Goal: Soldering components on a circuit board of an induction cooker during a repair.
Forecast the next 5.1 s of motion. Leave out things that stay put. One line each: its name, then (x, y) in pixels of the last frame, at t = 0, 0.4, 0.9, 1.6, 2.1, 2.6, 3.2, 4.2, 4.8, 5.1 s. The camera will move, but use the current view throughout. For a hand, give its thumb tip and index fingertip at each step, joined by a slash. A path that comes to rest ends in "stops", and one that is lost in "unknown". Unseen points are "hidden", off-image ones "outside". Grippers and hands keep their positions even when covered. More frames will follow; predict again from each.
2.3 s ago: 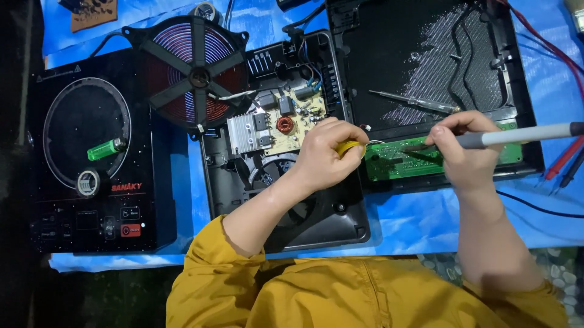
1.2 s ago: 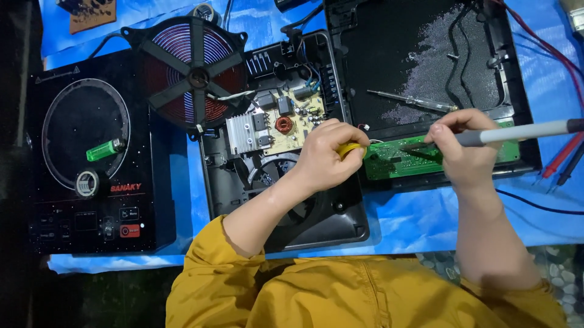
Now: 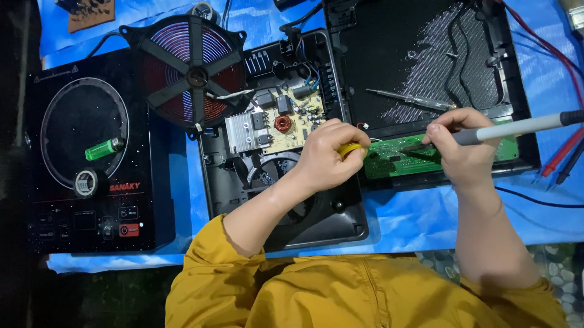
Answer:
grey soldering iron: (487, 133) (496, 132) (494, 131) (495, 134) (496, 135) (498, 133) (504, 131) (507, 127) (511, 127) (510, 124)
yellow solder wire spool: (353, 149) (354, 150) (353, 149) (354, 148) (357, 148) (360, 149) (363, 150) (363, 152) stops
left hand: (359, 150)/(364, 147) (361, 149)/(365, 147) (361, 150)/(365, 147) (362, 148)/(366, 144) (363, 148)/(368, 144) (366, 150)/(370, 146) (368, 150)/(372, 146) (370, 151)/(373, 148) (371, 152)/(375, 149) (372, 155)/(376, 151)
right hand: (432, 128)/(438, 125) (441, 125)/(447, 121) (438, 125)/(445, 122) (440, 124)/(449, 120) (441, 124)/(449, 121) (444, 123)/(452, 120) (452, 120)/(459, 118) (453, 119)/(461, 117) (458, 118)/(464, 116) (457, 117)/(465, 116)

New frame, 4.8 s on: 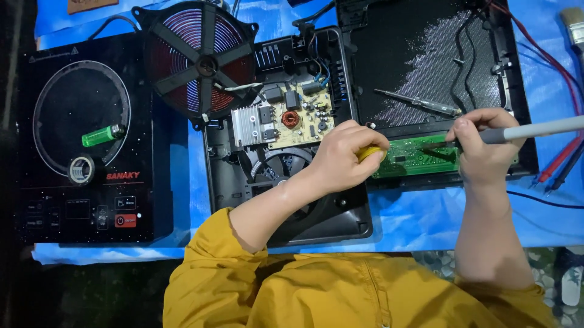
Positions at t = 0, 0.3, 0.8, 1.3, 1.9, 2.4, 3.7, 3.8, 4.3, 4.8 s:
grey soldering iron: (513, 133) (512, 131) (513, 129) (513, 130) (510, 130) (512, 130) (539, 128) (531, 129) (516, 128) (516, 129)
right hand: (461, 122)/(468, 121) (461, 122)/(469, 120) (463, 119)/(469, 120) (462, 121)/(469, 120) (459, 122)/(465, 121) (461, 121)/(467, 121) (489, 113)/(495, 115) (479, 116)/(488, 116) (464, 119)/(470, 118) (464, 118)/(470, 118)

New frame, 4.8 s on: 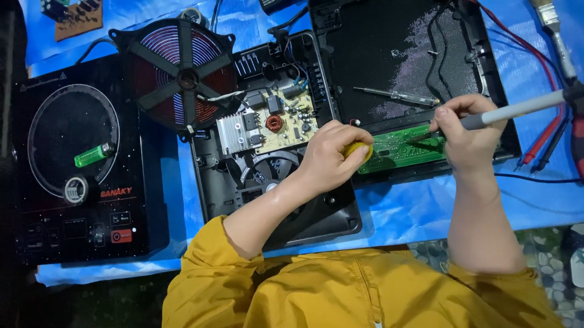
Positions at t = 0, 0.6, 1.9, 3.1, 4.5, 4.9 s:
grey soldering iron: (491, 117) (490, 115) (493, 115) (500, 111) (498, 111) (503, 109)
right hand: (441, 111)/(446, 110) (440, 109)/(446, 109) (442, 106)/(449, 107) (449, 103)/(455, 103) (446, 104)/(452, 104) (451, 101)/(458, 99)

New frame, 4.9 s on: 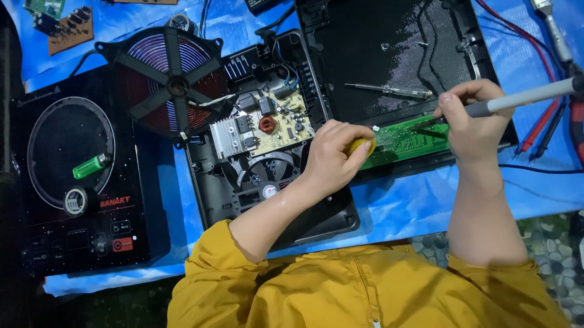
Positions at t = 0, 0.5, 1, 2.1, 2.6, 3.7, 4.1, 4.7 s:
yellow solder wire spool: (361, 146) (361, 145) (363, 148) (366, 150) (365, 152) (368, 149) (371, 148) (379, 144)
left hand: (366, 145)/(370, 137) (366, 144)/(370, 138) (368, 147)/(371, 142) (369, 149)/(378, 139) (367, 148)/(375, 139) (372, 145)/(378, 137) (374, 145)/(378, 138) (383, 141)/(388, 135)
right hand: (445, 98)/(452, 95) (441, 98)/(449, 97) (444, 98)/(449, 98) (443, 93)/(443, 100) (439, 92)/(440, 99) (445, 91)/(446, 99) (448, 95)/(454, 94) (454, 91)/(460, 91)

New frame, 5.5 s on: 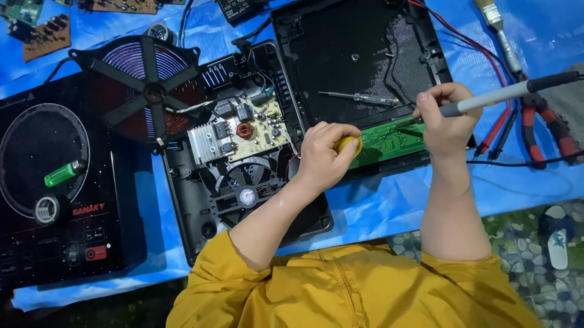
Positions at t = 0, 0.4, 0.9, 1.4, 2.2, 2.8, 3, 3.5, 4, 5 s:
grey soldering iron: (466, 105) (475, 102) (486, 107) (491, 107) (486, 104) (480, 104) stops
right hand: (423, 96)/(428, 97) (428, 95)/(435, 96) (446, 92)/(447, 95) (447, 92)/(450, 96) (441, 94)/(443, 96) (435, 96)/(439, 97) (437, 97)/(440, 97) (437, 98)/(438, 100) (435, 103)/(437, 106) (436, 104)/(437, 105)

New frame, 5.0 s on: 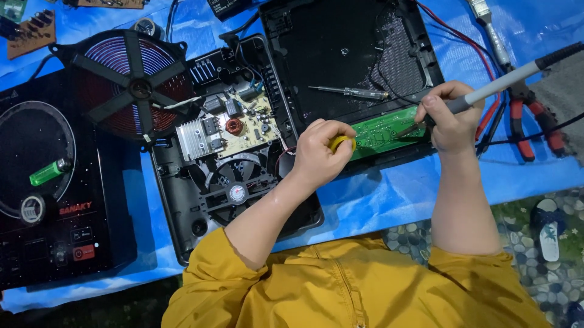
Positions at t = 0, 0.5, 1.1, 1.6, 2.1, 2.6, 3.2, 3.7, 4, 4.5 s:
grey soldering iron: (473, 97) (470, 99) (461, 102) (462, 102) (456, 105) (454, 107) (452, 107) (446, 108) stops
yellow solder wire spool: (343, 143) (336, 143) (335, 141) (333, 141) (331, 141) (326, 138) stops
left hand: (347, 141)/(351, 136) (337, 142)/(344, 138) (337, 142)/(344, 139) (335, 141)/(342, 137) (336, 141)/(343, 138) (331, 140)/(339, 134) (330, 140)/(339, 135) stops
right hand: (429, 99)/(430, 100) (424, 101)/(426, 101) (413, 105)/(416, 103) (413, 107)/(417, 103) (407, 106)/(408, 107) (404, 109)/(406, 108) (403, 109)/(405, 109) (398, 112)/(400, 111) stops

